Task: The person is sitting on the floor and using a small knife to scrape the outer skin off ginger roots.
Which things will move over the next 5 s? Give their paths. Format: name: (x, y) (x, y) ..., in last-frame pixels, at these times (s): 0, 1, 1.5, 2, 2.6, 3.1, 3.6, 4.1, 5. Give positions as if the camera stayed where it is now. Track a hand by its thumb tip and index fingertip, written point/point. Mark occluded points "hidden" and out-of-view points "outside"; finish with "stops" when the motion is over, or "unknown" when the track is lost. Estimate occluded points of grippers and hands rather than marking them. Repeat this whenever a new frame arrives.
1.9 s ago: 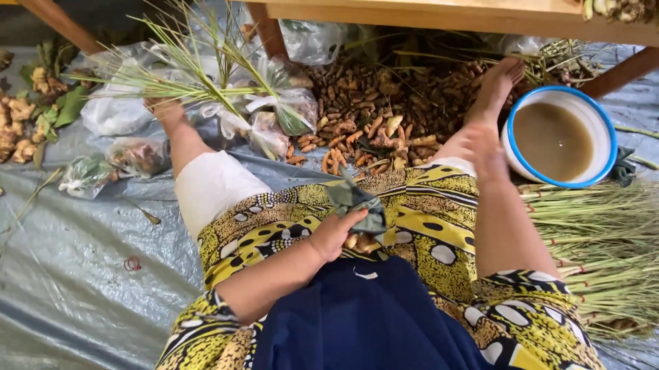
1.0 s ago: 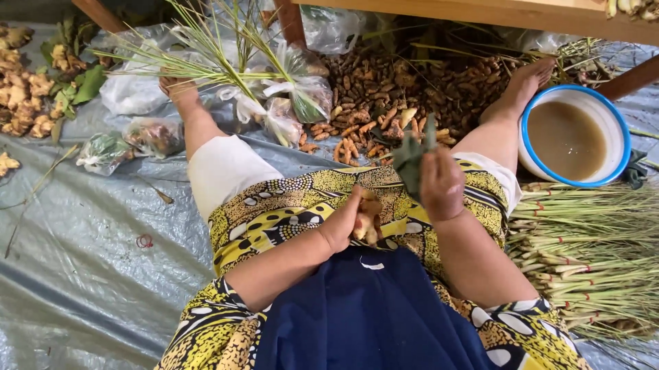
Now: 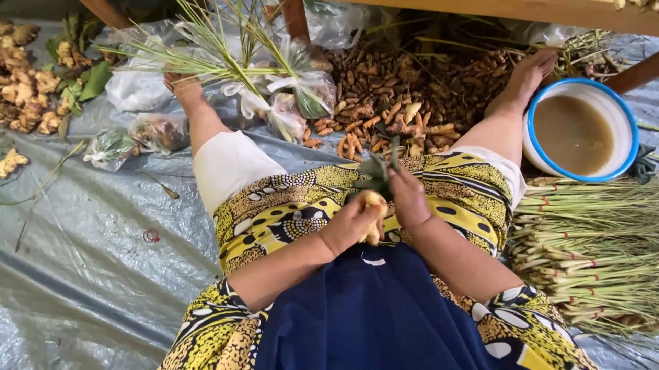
dark green cloth: (376, 173) (382, 179) (378, 180) (382, 165) outside (445, 9) (449, 88) (458, 152) (394, 178)
knobby pale ginger root: (374, 214) (355, 190) (369, 193) (382, 169) outside hidden hidden hidden hidden
small pale ginger piece: (412, 110) (412, 110) (412, 110) (412, 110) (412, 110) (412, 110) (412, 110) (412, 110) (390, 154)
left hand: (383, 205)/(386, 208) (355, 185)/(348, 170) (348, 185)/(352, 181) (347, 183)/(352, 181) (335, 182)/(346, 185) (334, 182)/(344, 184) (340, 180)/(348, 184) (342, 178)/(349, 182) (362, 186)/(362, 163)
right hand: (386, 172)/(383, 165) (364, 199)/(367, 186) (372, 196)/(386, 180) (380, 172)/(385, 152) outside outside (465, 87)/(473, 61) (465, 129)/(471, 128) (387, 161)/(390, 154)

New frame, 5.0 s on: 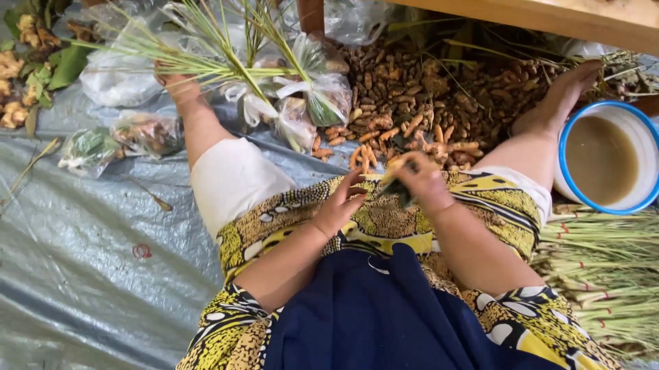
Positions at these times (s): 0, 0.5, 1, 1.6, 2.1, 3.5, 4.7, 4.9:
dark green cloth: (397, 188) (349, 200) (338, 225) (345, 233) (337, 232) (407, 213) (393, 211) (402, 192)
small pale ginger piece: (395, 165) (343, 215) (353, 243) (352, 250) (341, 249) (375, 219) (380, 210) (382, 209)
left hand: (363, 195)/(363, 169) (335, 207)/(347, 211) (341, 224)/(353, 241) (355, 226)/(354, 254) (341, 231)/(350, 249) (359, 193)/(390, 213) (381, 216)/(381, 212) (377, 216)/(380, 220)
right hand: (391, 170)/(393, 161) (364, 196)/(348, 192) (349, 221)/(341, 208) (426, 207)/(428, 197) (520, 196)/(533, 189) (405, 200)/(398, 196) (391, 200)/(392, 184) (404, 196)/(405, 180)

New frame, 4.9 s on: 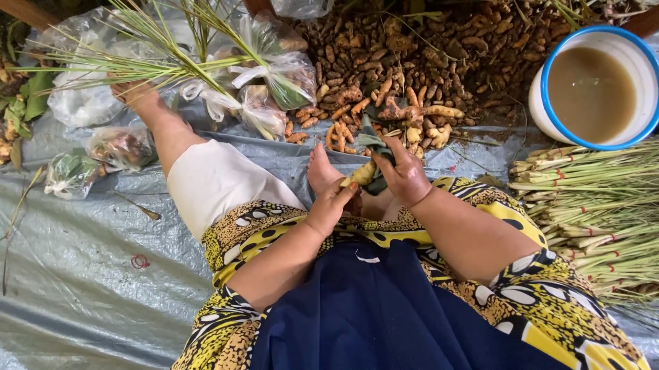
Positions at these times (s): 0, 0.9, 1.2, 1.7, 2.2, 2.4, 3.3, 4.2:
dark green cloth: (375, 154) (376, 189) (369, 173) (353, 176) (336, 178) (360, 148) (360, 154) (352, 168)
small pale ginger piece: (360, 176) (353, 181) (347, 170) (326, 171) (349, 195) (351, 182) (346, 181) (347, 177)
left hand: (354, 184)/(361, 187) (353, 183)/(353, 190) (342, 174)/(346, 164) (319, 171)/(320, 162) (342, 188)/(318, 148) (345, 184)/(346, 175) (337, 178)/(349, 176) (342, 181)/(347, 172)
right hand: (378, 158)/(376, 141) (362, 171)/(358, 165) (365, 166)/(362, 154) (387, 160)/(382, 152) (349, 178)/(339, 161) (370, 157)/(360, 140) (358, 185)/(353, 163) (357, 179)/(361, 166)

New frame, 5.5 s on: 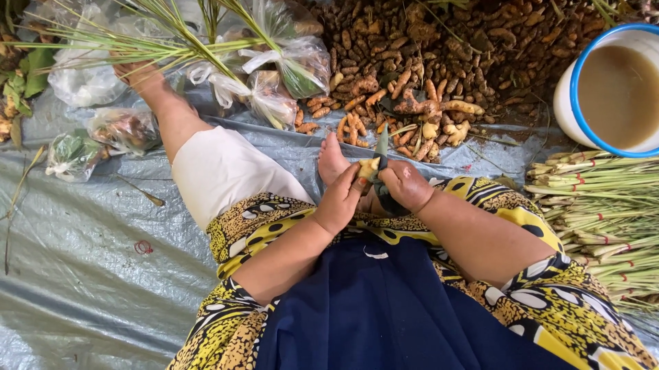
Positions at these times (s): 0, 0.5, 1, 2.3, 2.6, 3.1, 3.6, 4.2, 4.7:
dark green cloth: (384, 175) (426, 134) (408, 148) (398, 140) (415, 22) outside outside outside (418, 82)
small pale ginger piece: (368, 170) (347, 164) (347, 156) (376, 128) outside hidden hidden hidden hidden
left hand: (363, 179)/(363, 165) (339, 159)/(348, 153) (339, 155)/(350, 150) (337, 139)/(355, 147) (337, 142)/(351, 146) (339, 146)/(353, 150) (340, 146)/(354, 148) stops
right hand: (383, 172)/(379, 178) (424, 136)/(417, 141) (401, 146)/(398, 151) (375, 142)/(379, 126) outside outside outside outside (428, 34)/(429, 21)

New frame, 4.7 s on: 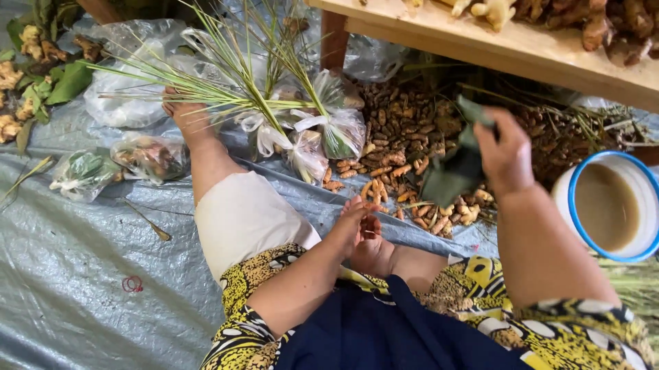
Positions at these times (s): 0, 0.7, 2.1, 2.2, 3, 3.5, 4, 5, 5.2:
dark green cloth: (456, 164) (561, 287) (571, 270) (563, 250) (442, 182) (412, 207) (447, 191) (417, 194) (398, 212)
reddish-brown root: (437, 183) (437, 183) (437, 183) (437, 183) (428, 178) (393, 201) (409, 213) (401, 205) (401, 216)
left hand: (370, 206)/(378, 207) (379, 240)/(385, 235) (418, 221)/(422, 220) (412, 208)/(417, 207) (396, 197)/(400, 199) (400, 209)/(393, 199) (419, 219)/(414, 205) (404, 192)/(401, 202) (393, 198)/(393, 202)
right hand: (470, 129)/(473, 120) (612, 271)/(606, 258) (623, 256)/(619, 250) (604, 230)/(603, 227) (452, 202)/(448, 193) (418, 222)/(417, 191) (429, 201)/(437, 195) (408, 205)/(414, 201) (406, 212)/(410, 195)

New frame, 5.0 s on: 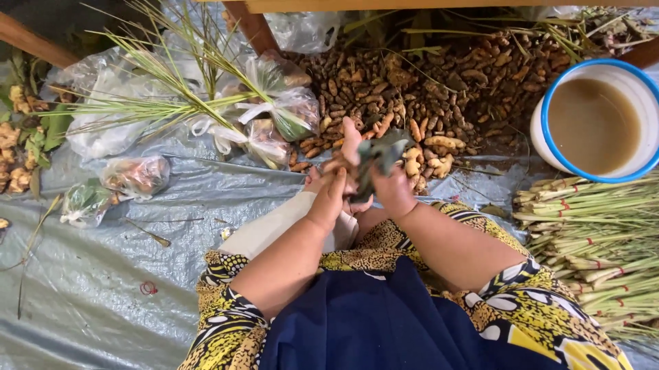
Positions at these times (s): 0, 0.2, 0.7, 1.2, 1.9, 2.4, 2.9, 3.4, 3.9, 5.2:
dark green cloth: (377, 160) (359, 184) (352, 175) (404, 129) (355, 174) (388, 138) (372, 155) (400, 131) (369, 158) (407, 127)
reddish-brown root: (345, 180) (347, 191) (350, 214) (368, 192) (353, 196) (362, 179) (358, 171) (359, 168) (364, 184) (364, 168)
left hand: (343, 167)/(355, 174) (342, 173)/(347, 176) (361, 195)/(358, 176) (375, 212)/(373, 182) (361, 190)/(342, 118) (367, 190)/(357, 193) (352, 162)/(355, 151) (362, 180)/(348, 160) (359, 177)/(364, 169) (370, 184)/(360, 169)
right hand: (370, 173)/(376, 168) (367, 182)/(367, 164) (341, 199)/(346, 170) (414, 136)/(405, 128) (366, 177)/(357, 166) (395, 147)/(391, 129) (386, 158)/(378, 147) (406, 134)/(400, 123) (371, 168)/(368, 156) (413, 129)/(404, 119)

